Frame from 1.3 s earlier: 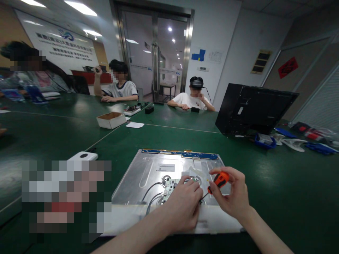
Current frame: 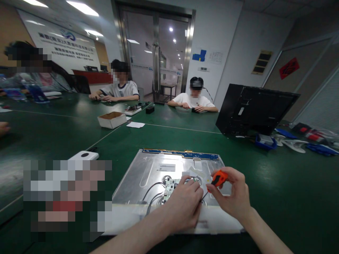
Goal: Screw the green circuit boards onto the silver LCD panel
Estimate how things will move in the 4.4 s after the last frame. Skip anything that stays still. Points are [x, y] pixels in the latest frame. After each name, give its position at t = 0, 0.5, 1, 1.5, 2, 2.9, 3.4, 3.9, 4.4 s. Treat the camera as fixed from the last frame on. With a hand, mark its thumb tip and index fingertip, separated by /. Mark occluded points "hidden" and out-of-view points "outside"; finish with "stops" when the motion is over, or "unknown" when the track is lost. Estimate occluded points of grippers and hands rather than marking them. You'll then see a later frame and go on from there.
orange and black screwdriver: [216, 181] [211, 178] [212, 180] [212, 179] [213, 179] [212, 179] [216, 179] [220, 174] [196, 159]
left hand: [201, 205]/[201, 203] [201, 204]/[202, 201] [201, 205]/[203, 200] [201, 205]/[202, 201] [200, 203]/[202, 199] [200, 205]/[202, 199] [200, 205]/[201, 202] [193, 186]/[192, 178] [168, 176]/[169, 179]
right hand: [210, 184]/[218, 170] [213, 181]/[213, 167] [210, 183]/[213, 170] [210, 183]/[212, 167] [213, 183]/[215, 165] [212, 182]/[213, 165] [215, 183]/[221, 166] [219, 178]/[228, 163] [197, 163]/[201, 148]

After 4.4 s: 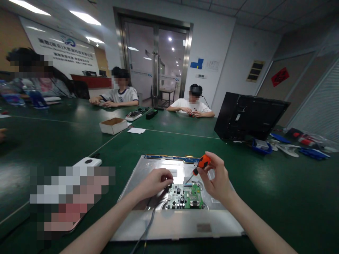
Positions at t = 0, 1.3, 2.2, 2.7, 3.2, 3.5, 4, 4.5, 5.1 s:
orange and black screwdriver: [201, 164] [179, 156] [176, 160] [176, 161] [183, 155] [202, 142] [225, 183] [241, 196] [258, 188]
silver LCD panel: [177, 195] [177, 195] [177, 195] [177, 195] [177, 195] [177, 195] [180, 195] [194, 193] [240, 195]
green circuit board with cables: [185, 196] [185, 196] [185, 196] [185, 196] [185, 196] [185, 196] [185, 197] [199, 195] [245, 199]
left hand: [172, 181]/[173, 184] [170, 186]/[172, 187] [170, 186]/[172, 187] [170, 185]/[172, 187] [169, 185]/[172, 186] [166, 173]/[167, 175] [144, 205]/[147, 188] [161, 206]/[164, 189] [214, 222]/[215, 200]
right hand: [202, 167]/[205, 154] [178, 160]/[179, 147] [175, 165]/[175, 151] [174, 165]/[175, 152] [180, 157]/[182, 145] [199, 145]/[198, 131] [222, 185]/[220, 180] [236, 196]/[233, 197] [249, 184]/[249, 188]

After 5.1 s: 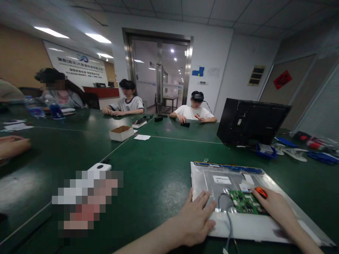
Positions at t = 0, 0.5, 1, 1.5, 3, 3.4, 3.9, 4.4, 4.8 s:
orange and black screwdriver: [262, 193] [276, 193] [282, 190] [298, 211] [256, 179] [282, 200] [288, 202] [269, 184] [258, 178]
silver LCD panel: [243, 199] [255, 198] [256, 194] [257, 196] [259, 188] [266, 190] [268, 190] [271, 191] [272, 188]
green circuit board with cables: [247, 202] [261, 201] [262, 198] [263, 199] [265, 196] [269, 192] [274, 192] [276, 196] [286, 190]
left hand: [217, 225]/[218, 204] [236, 219]/[232, 200] [239, 217]/[235, 197] [240, 216]/[235, 197] [257, 218]/[247, 195] [251, 233]/[253, 204] [254, 234]/[251, 207] [260, 239]/[245, 199] [261, 230]/[241, 195]
right hand: [252, 189]/[253, 193] [268, 190]/[269, 195] [275, 189]/[276, 194] [284, 205]/[289, 209] [248, 179]/[251, 180] [273, 201]/[270, 198] [277, 202]/[275, 202] [260, 184]/[261, 186] [251, 176]/[253, 180]

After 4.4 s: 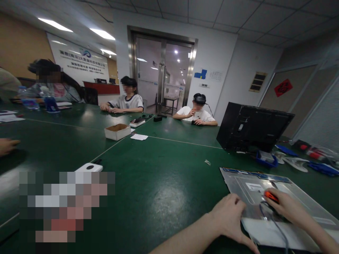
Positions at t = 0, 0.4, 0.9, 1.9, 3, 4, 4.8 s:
orange and black screwdriver: [272, 197] [260, 188] [248, 197] [302, 202] [195, 238] [258, 218] [239, 233]
silver LCD panel: [275, 205] [277, 202] [284, 202] [303, 191] [250, 217] [200, 218] [178, 218]
green circuit board with cables: [282, 212] [291, 206] [294, 207] hidden [258, 221] [209, 223] [184, 223]
left hand: outside/[246, 212] [265, 251]/[242, 208] [256, 241]/[243, 216] outside/[228, 250] [198, 202]/[196, 189] [168, 201]/[165, 183] [157, 184]/[155, 179]
right hand: [263, 197]/[263, 198] [253, 186]/[254, 191] [243, 194]/[249, 203] [288, 195]/[306, 212] [190, 241]/[194, 214] [250, 212]/[248, 203] [233, 230]/[225, 219]

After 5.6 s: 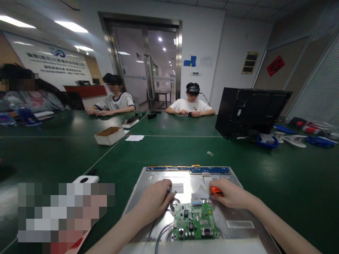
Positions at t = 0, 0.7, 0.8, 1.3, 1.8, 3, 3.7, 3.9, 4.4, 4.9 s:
orange and black screwdriver: [216, 190] [216, 190] [216, 190] [189, 185] [192, 199] [204, 191] [209, 209] [209, 222] [193, 220] [201, 218]
green circuit board with cables: [194, 221] [194, 221] [194, 221] [194, 221] [194, 225] [190, 195] [193, 224] [193, 224] [189, 225] [190, 226]
left hand: [171, 194]/[170, 192] [174, 190]/[177, 189] [174, 190]/[176, 191] [168, 192]/[170, 195] [168, 193]/[167, 197] [166, 197]/[168, 199] stops
right hand: [213, 196]/[212, 199] [213, 195]/[212, 198] [213, 195]/[211, 198] [187, 189]/[187, 191] [183, 210]/[182, 199] [195, 190]/[194, 185] [202, 221]/[200, 208] [204, 246]/[200, 219] outside/[183, 211] [191, 239]/[183, 205]

